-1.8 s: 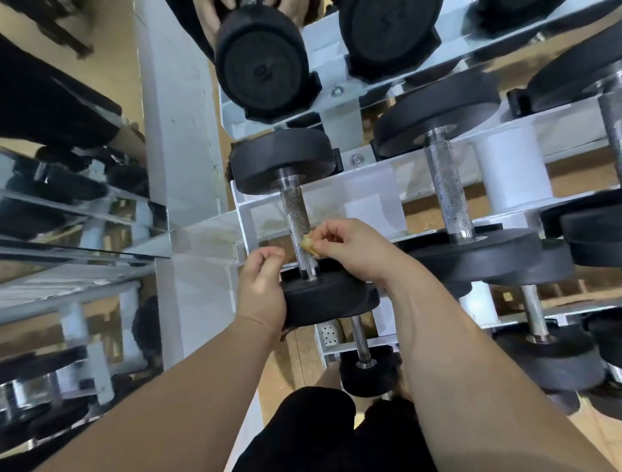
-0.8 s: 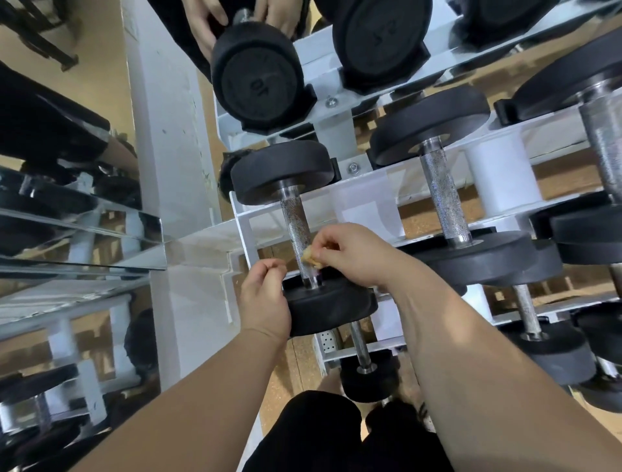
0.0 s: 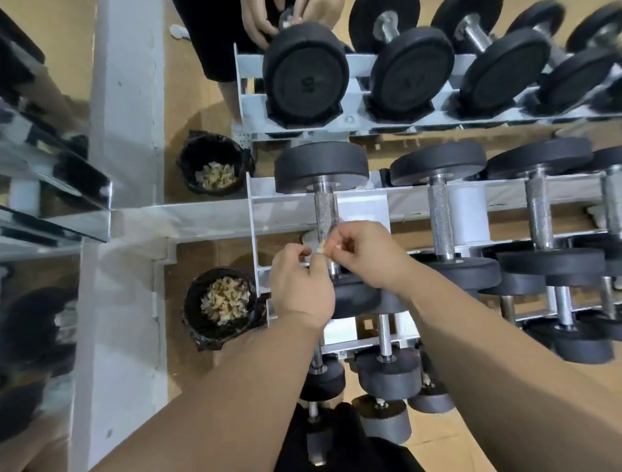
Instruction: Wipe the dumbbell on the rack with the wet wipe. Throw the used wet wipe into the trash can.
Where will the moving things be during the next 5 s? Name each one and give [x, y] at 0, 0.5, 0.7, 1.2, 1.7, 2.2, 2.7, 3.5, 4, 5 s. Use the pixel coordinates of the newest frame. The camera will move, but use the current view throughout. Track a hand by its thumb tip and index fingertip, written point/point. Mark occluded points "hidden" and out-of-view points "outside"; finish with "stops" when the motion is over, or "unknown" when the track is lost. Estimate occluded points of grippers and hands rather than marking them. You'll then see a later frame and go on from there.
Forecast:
crumpled yellowish soiled wet wipe: [322, 249] [318, 251] [312, 216] [310, 268] [173, 285] hidden hidden hidden hidden hidden
left hand: [311, 253]/[310, 249] [322, 286]/[298, 274] [321, 285]/[295, 269] [318, 283]/[293, 263] [141, 312]/[133, 310] [141, 307]/[136, 306] [385, 450]/[374, 466] outside outside outside
right hand: [330, 249]/[330, 253] [322, 252]/[319, 251] [314, 217]/[314, 216] [316, 262]/[314, 266] [182, 277]/[175, 281] [193, 289]/[180, 289] outside/[464, 453] outside outside outside

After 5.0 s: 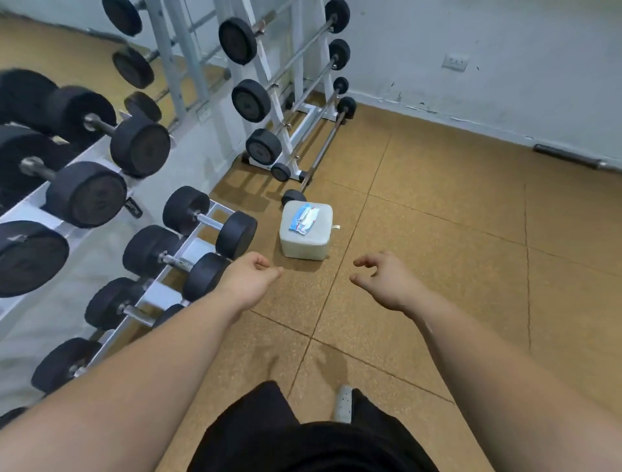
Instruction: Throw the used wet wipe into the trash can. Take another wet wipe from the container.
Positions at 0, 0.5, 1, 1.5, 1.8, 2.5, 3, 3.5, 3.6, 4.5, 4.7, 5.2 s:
white wet wipe: hidden hidden hidden hidden hidden hidden [301, 203] [308, 196] [309, 193] [295, 188] [290, 182] [244, 148]
left hand: [282, 264]/[273, 263] [290, 172]/[284, 176] [303, 177]/[294, 183] [311, 214]/[298, 214] [292, 213]/[292, 213] [303, 219]/[301, 212] [302, 219]/[302, 220] [306, 214]/[290, 205] [306, 213]/[294, 205] [293, 192]/[287, 188] [286, 180]/[278, 177] [238, 151]/[240, 152]
right hand: [349, 277]/[355, 266] [330, 169]/[333, 168] [328, 172]/[327, 173] [320, 211]/[315, 211] [311, 213]/[302, 209] [305, 213]/[305, 214] [304, 196]/[305, 198] [309, 186]/[310, 188] [310, 185]/[310, 187] [296, 182]/[298, 183] [290, 172]/[291, 173] [243, 147]/[239, 141]

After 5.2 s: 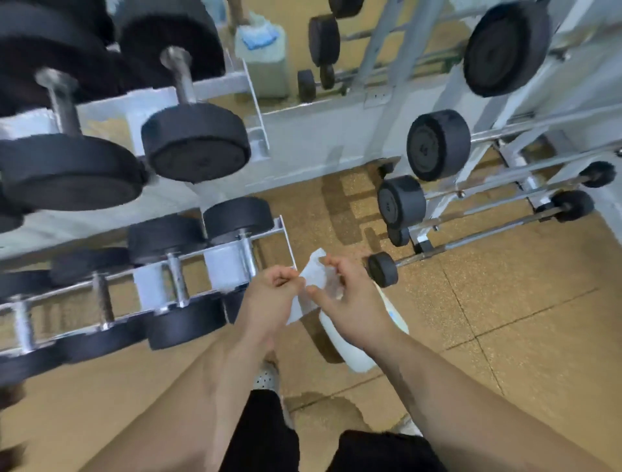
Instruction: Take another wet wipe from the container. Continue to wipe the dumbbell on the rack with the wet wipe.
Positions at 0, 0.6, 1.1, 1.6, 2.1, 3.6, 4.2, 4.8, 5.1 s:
white wet wipe: [313, 282] [253, 256] [253, 247] [244, 252] [243, 256] [242, 261] [241, 250] [252, 265] [252, 261]
left hand: [302, 276]/[304, 278] [225, 264]/[229, 273] [249, 275]/[249, 283] [247, 275]/[249, 284] [245, 275]/[249, 281] [230, 279]/[237, 278] stops
right hand: [309, 286]/[318, 262] [264, 253]/[264, 255] [258, 243]/[254, 240] [246, 251]/[240, 246] [246, 247]/[239, 245] [247, 258]/[242, 256] [245, 248]/[240, 246] [259, 262]/[249, 265] [249, 263]/[249, 262]

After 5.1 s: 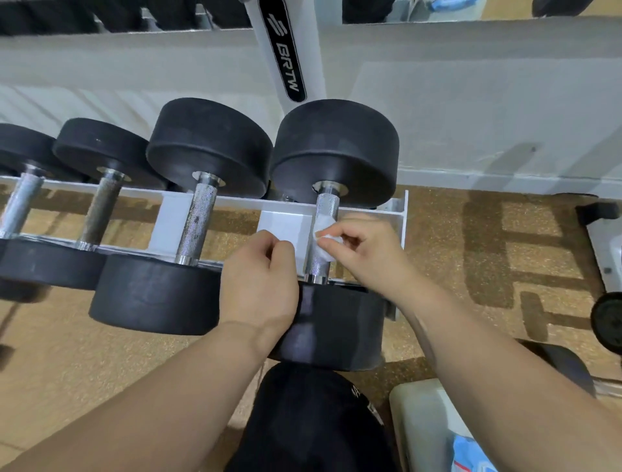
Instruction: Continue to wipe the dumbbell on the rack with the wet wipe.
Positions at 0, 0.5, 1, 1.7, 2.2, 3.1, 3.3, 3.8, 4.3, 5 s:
white wet wipe: [327, 239] [334, 251] [333, 248] [320, 216] [313, 235] [309, 243] [313, 199] [309, 237] [300, 249] [303, 256]
left hand: [275, 244]/[280, 261] [280, 246]/[282, 266] [279, 246]/[281, 262] [280, 243]/[281, 262] [274, 239]/[279, 262] [288, 262]/[279, 259] [283, 266]/[282, 261] stops
right hand: [319, 240]/[319, 239] [327, 256]/[339, 255] [328, 253]/[340, 250] [320, 229]/[318, 223] [316, 245]/[309, 237] [309, 249]/[304, 245] [312, 203]/[318, 205] [304, 230]/[315, 240] [301, 265]/[298, 261] [296, 252]/[316, 259]

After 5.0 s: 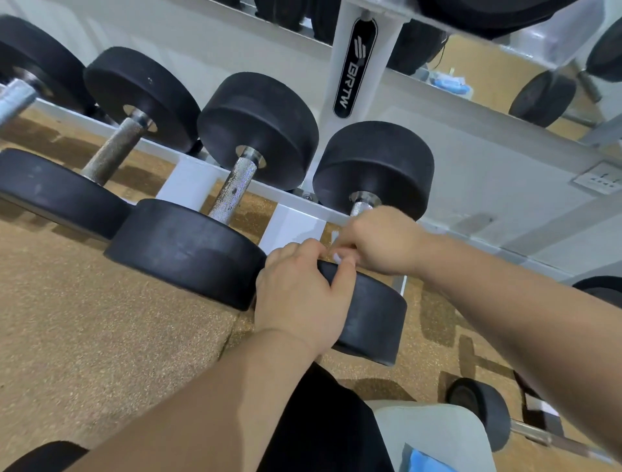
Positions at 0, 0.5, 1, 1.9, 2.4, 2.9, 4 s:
white wet wipe: [336, 253] [349, 245] [360, 232] [366, 218] [357, 241] [350, 259] hidden
left hand: [347, 256]/[328, 260] [351, 257]/[338, 267] [348, 255]/[338, 273] [347, 258]/[337, 271] [345, 258]/[338, 268] [344, 256]/[337, 269] [335, 252]/[327, 241]
right hand: [334, 247]/[346, 259] [354, 248]/[346, 238] [357, 232]/[356, 224] [362, 223]/[367, 216] [353, 243]/[361, 235] [345, 254]/[339, 246] [334, 252]/[340, 261]

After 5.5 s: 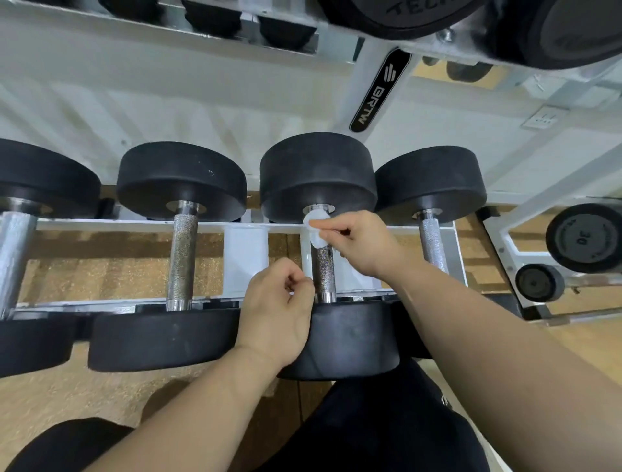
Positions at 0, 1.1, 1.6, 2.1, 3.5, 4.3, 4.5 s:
white wet wipe: [317, 227] [314, 268] [320, 279] [321, 288] [321, 245] [314, 259] [314, 219]
right hand: [322, 233]/[311, 225] [325, 275]/[314, 270] [324, 284]/[314, 280] [331, 298]/[325, 297] [316, 260]/[329, 255] [315, 264]/[309, 261] [317, 229]/[311, 223]

